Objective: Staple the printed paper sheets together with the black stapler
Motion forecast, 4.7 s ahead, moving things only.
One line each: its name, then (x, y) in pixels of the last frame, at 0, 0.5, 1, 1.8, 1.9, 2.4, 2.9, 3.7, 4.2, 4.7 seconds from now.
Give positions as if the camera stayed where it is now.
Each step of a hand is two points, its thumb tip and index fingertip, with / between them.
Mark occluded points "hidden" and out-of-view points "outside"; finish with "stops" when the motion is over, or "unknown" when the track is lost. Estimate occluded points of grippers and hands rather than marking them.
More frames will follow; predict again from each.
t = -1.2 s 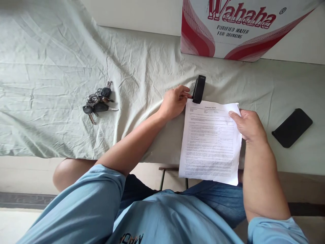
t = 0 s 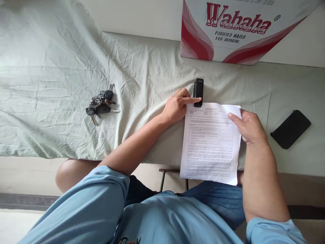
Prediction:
stack of printed paper sheets: (211, 143) (214, 141) (211, 134) (211, 129) (212, 127) (210, 130) (209, 131) (217, 71) (232, 80) (227, 79)
black stapler: (199, 92) (200, 83) (200, 83) (200, 83) (200, 83) (200, 83) (200, 83) hidden hidden hidden
left hand: (190, 103)/(199, 100) (190, 87)/(190, 103) unknown
right hand: (224, 114)/(225, 113) (230, 113)/(231, 113) (232, 109)/(235, 108) (237, 108)/(240, 107) (243, 106)/(249, 107) (232, 107)/(241, 108) (231, 107)/(241, 97) (233, 107)/(244, 96) (244, 115)/(260, 95) (239, 117)/(246, 101)

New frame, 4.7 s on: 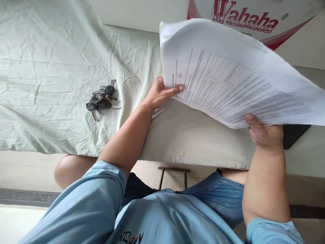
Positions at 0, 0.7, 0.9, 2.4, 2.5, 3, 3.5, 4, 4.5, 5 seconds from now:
stack of printed paper sheets: (231, 78) (232, 85) (220, 94) (215, 148) (216, 148) (216, 144) (216, 143) (217, 140) (211, 131) (213, 129)
black stapler: hidden hidden hidden (202, 90) (202, 90) (202, 91) (202, 91) (205, 84) stops
left hand: (184, 88)/(181, 83) (180, 82)/(175, 88) (176, 78)/(173, 87) (189, 105)/(192, 107) (191, 104)/(192, 107) (192, 97)/(202, 94) (193, 99)/(202, 97) (192, 83)/(191, 102) (199, 98)/(183, 100) (195, 89)/(189, 101)
right hand: (242, 116)/(249, 101) (233, 125)/(232, 115) (316, 110)/(262, 106) (229, 111)/(231, 117) (231, 112)/(231, 116) (233, 110)/(232, 113) (229, 109)/(229, 112) (236, 107)/(236, 109) (232, 109)/(233, 104) (233, 109)/(238, 105)

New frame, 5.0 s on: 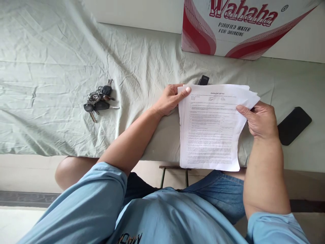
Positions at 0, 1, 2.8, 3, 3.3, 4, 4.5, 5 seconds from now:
stack of printed paper sheets: (213, 127) (233, 78) (217, 81) (211, 107) (202, 144) (213, 143) stops
black stapler: (204, 81) (204, 81) (204, 81) (204, 81) (204, 81) (201, 89) stops
left hand: (193, 86)/(187, 99) (187, 87)/(181, 87) (177, 81)/(169, 91) unknown
right hand: (232, 106)/(237, 102) (270, 99)/(280, 96) (263, 103)/(252, 101) (284, 94)/(256, 96) (225, 115)/(222, 108) (224, 111)/(229, 111) (225, 111)/(231, 112) (226, 110)/(232, 112)

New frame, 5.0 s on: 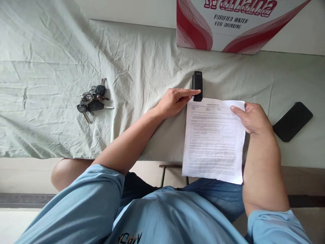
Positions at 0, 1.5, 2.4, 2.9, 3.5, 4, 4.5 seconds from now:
stack of printed paper sheets: (214, 140) (207, 114) (205, 114) (204, 115) (213, 110) (208, 112) (206, 114)
right hand: (225, 107)/(231, 109) (226, 105)/(231, 100) (236, 96)/(242, 101) (236, 98)/(240, 101) (258, 95)/(262, 98) (248, 93)/(251, 96) (233, 95)/(242, 96)

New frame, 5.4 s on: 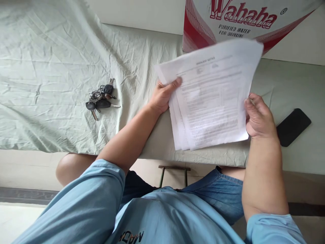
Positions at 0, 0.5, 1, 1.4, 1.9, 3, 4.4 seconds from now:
stack of printed paper sheets: (210, 96) (229, 57) (238, 79) (227, 62) (230, 79) (214, 117) (215, 141)
left hand: (180, 77)/(182, 77) (171, 70)/(176, 67) (169, 75)/(179, 80) (177, 79)/(174, 67) (179, 92)/(177, 85) (185, 97)/(176, 103) (186, 98)/(192, 95)
right hand: (244, 100)/(245, 96) (247, 105)/(256, 92) (265, 112)/(278, 97) (255, 112)/(259, 107) unknown

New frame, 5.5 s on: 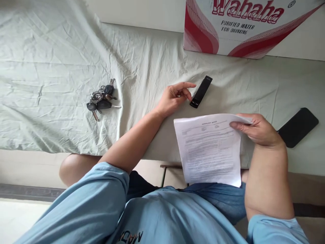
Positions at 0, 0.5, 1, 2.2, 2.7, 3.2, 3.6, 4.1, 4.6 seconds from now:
stack of printed paper sheets: (210, 149) (211, 129) (210, 126) (214, 126) (215, 124) (210, 124) (209, 124) (215, 75) (227, 56)
right hand: (226, 126)/(226, 123) (235, 108)/(236, 105) (234, 107)/(237, 102) (248, 100)/(253, 103) (247, 98)/(254, 101) (237, 98)/(247, 100) (235, 97)/(244, 100) (283, 101)/(239, 97) (244, 105)/(248, 92)

